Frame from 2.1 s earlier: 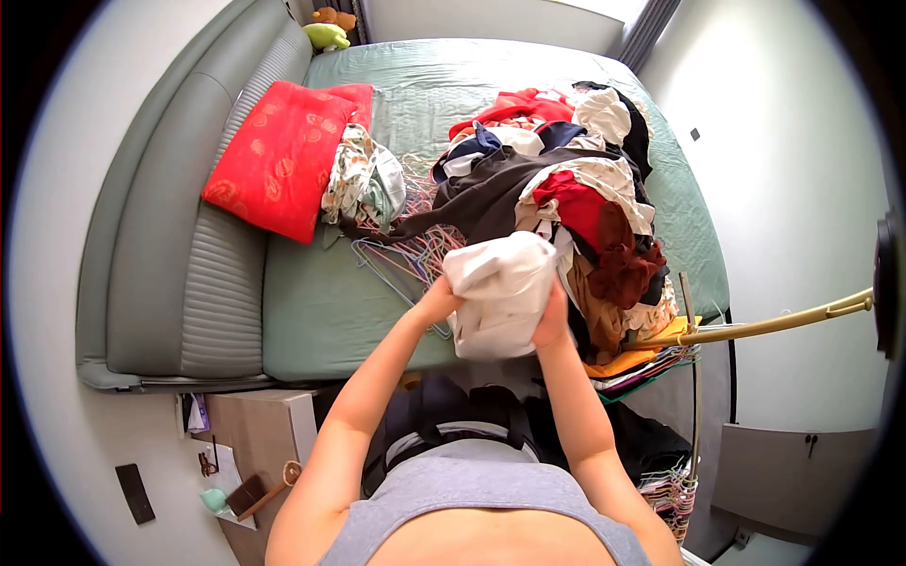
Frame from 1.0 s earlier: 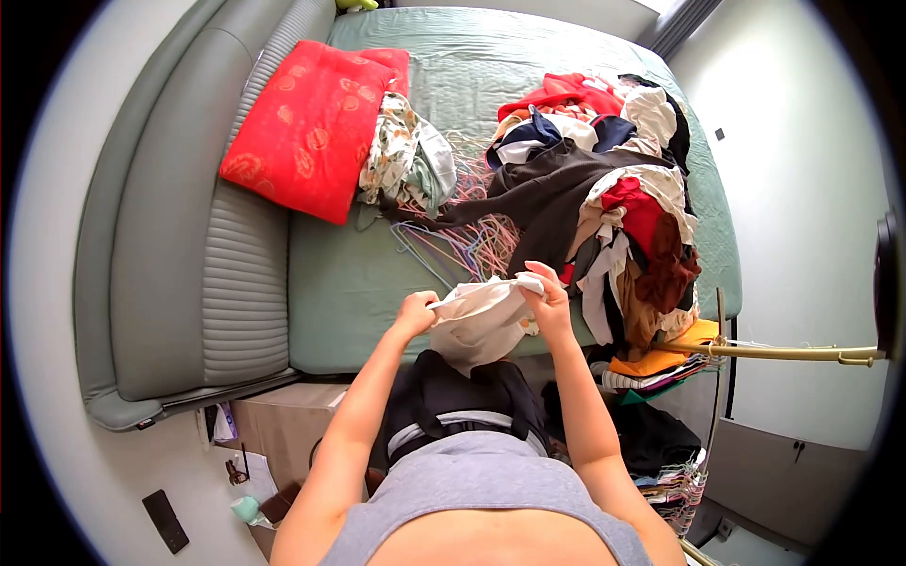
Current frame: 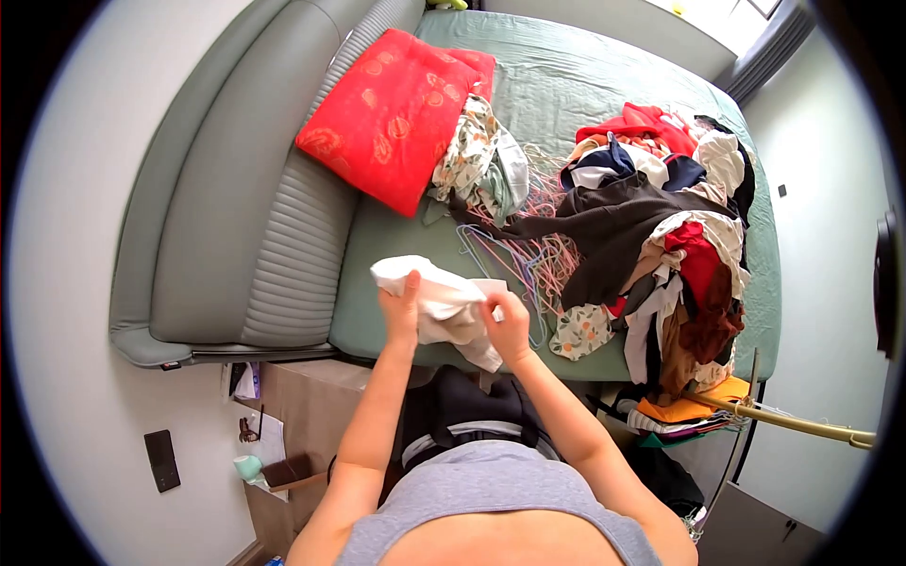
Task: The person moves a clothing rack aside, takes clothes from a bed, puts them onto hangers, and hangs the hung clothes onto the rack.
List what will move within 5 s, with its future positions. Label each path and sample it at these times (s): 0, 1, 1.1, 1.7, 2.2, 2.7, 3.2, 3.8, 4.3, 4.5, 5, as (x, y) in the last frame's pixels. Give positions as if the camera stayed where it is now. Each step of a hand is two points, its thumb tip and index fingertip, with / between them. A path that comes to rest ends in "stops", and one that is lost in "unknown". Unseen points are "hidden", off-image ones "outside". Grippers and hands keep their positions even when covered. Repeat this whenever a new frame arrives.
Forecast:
white shirt: (446, 308) (469, 292) (464, 294) (474, 294) (472, 299) (468, 295) (468, 293) (466, 297) (476, 288) (518, 314) (514, 328)
light blue hanger: (504, 272) (503, 267) (502, 263) (547, 257) (516, 257) (516, 255) (503, 243) (548, 265) (571, 312) (593, 298) (586, 305)
left hand: (416, 271)/(403, 264) (432, 289)/(430, 296) (424, 294)/(416, 293) (413, 270)/(415, 271) (422, 303)/(422, 297) (409, 291)/(421, 302) (409, 284)/(420, 296) (409, 274)/(408, 273) (532, 276)/(528, 262) (539, 291)/(537, 258) (535, 287)/(525, 278)
right hand: (481, 307)/(491, 303) (519, 278)/(527, 277) (516, 267)/(520, 265) (564, 259)/(555, 261) (523, 243)/(517, 246) (530, 242)/(524, 245) (523, 235)/(518, 240) (534, 238)/(522, 248) (542, 276)/(528, 272) (579, 283)/(568, 277) (556, 294)/(553, 279)

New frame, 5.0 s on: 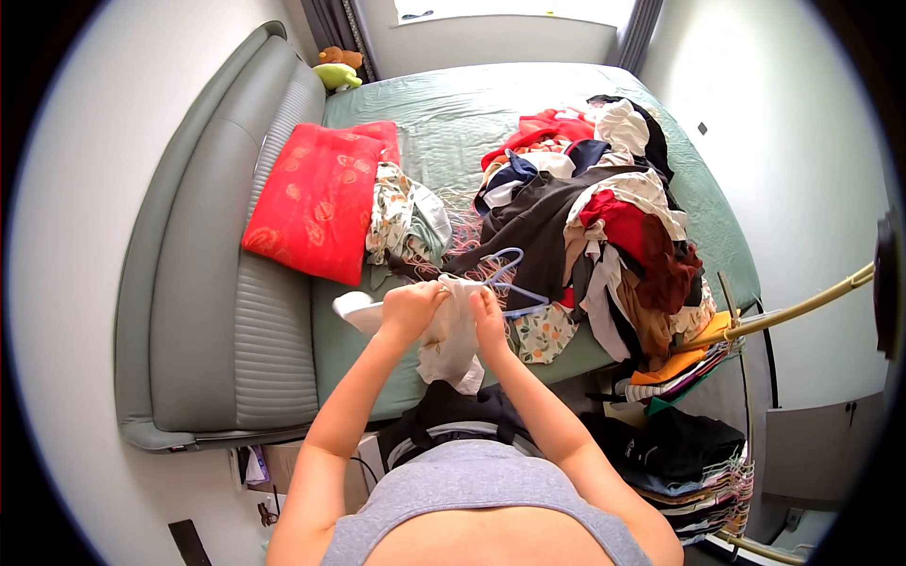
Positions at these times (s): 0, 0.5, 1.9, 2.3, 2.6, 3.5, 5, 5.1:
white shirt: (446, 337) (463, 331) (632, 481) (655, 485) (690, 459) (703, 439) (689, 439) (689, 439)
light blue hanger: (501, 294) (489, 297) (675, 496) (684, 498) (719, 457) (740, 447) (724, 462) (724, 462)
left hand: (447, 294)/(437, 290) (411, 292)/(407, 295) (644, 433)/(648, 425) (662, 448)/(675, 440) (692, 435)/(699, 432) (728, 429)/(731, 429) (671, 270)/(684, 251) (658, 273)/(661, 259)
right hand: (473, 296)/(469, 285) (528, 352)/(536, 349) (670, 522)/(665, 524) (664, 519)/(658, 522) (696, 480)/(689, 479) (729, 447)/(727, 443) (669, 350)/(665, 346) (669, 351)/(665, 347)

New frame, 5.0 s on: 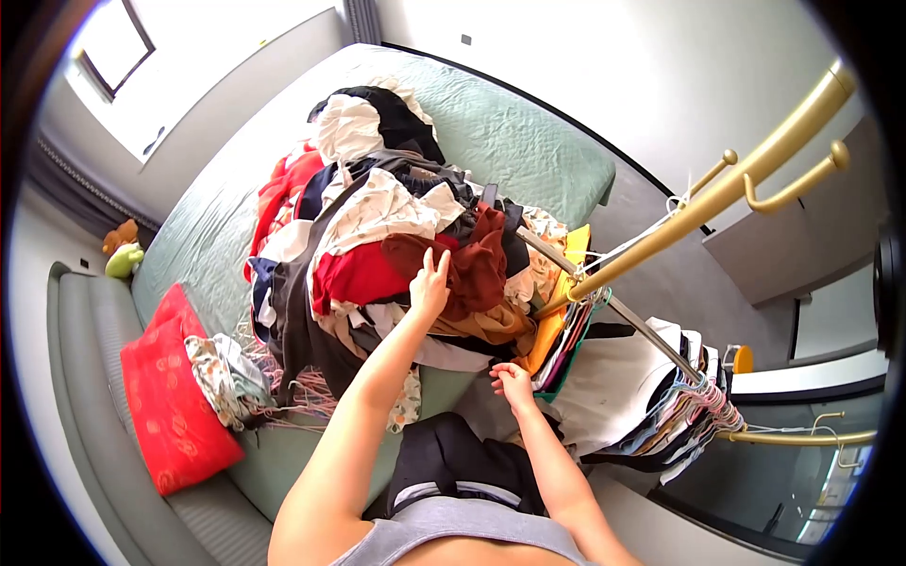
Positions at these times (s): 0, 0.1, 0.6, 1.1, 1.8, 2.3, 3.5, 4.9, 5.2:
rust brown top: (464, 265) (461, 268) (460, 336) (468, 364) (347, 444) (279, 497) (294, 498) (292, 485) (279, 494)
pale cream hanger: hidden hidden hidden hidden hidden hidden hidden (319, 420) (299, 421)
left hand: (446, 284)/(447, 254) (443, 285)/(439, 266) (406, 371)/(413, 367) (457, 372)/(457, 369) (330, 464)/(318, 451) (246, 500)/(238, 485) (281, 508)/(279, 504) (279, 513)/(274, 502) (260, 514)/(260, 506)
right hand: (500, 370)/(493, 368) (501, 372)/(494, 369) (500, 319)/(496, 315) (477, 425)/(472, 411) (424, 449)/(427, 449) (284, 486)/(289, 488) (262, 466)/(260, 464) (325, 422)/(330, 408) (299, 414)/(305, 413)

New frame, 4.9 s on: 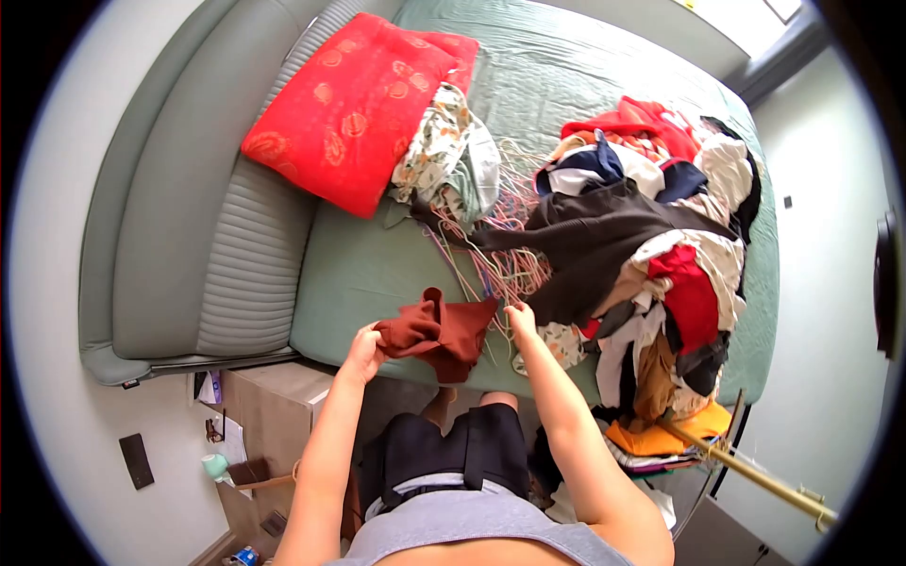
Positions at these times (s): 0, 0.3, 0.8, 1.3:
rust brown top: (439, 333) (423, 329) (408, 343) (427, 380)
pale cream hanger: (495, 297) (479, 275) (479, 332) (518, 371)
left hand: (385, 336)/(396, 323) (371, 321)/(380, 312) (349, 300)/(347, 303) (449, 352)/(444, 340)
right hand: (503, 307)/(514, 300) (492, 273)/(491, 277) (509, 322)/(510, 328) (487, 344)/(498, 348)

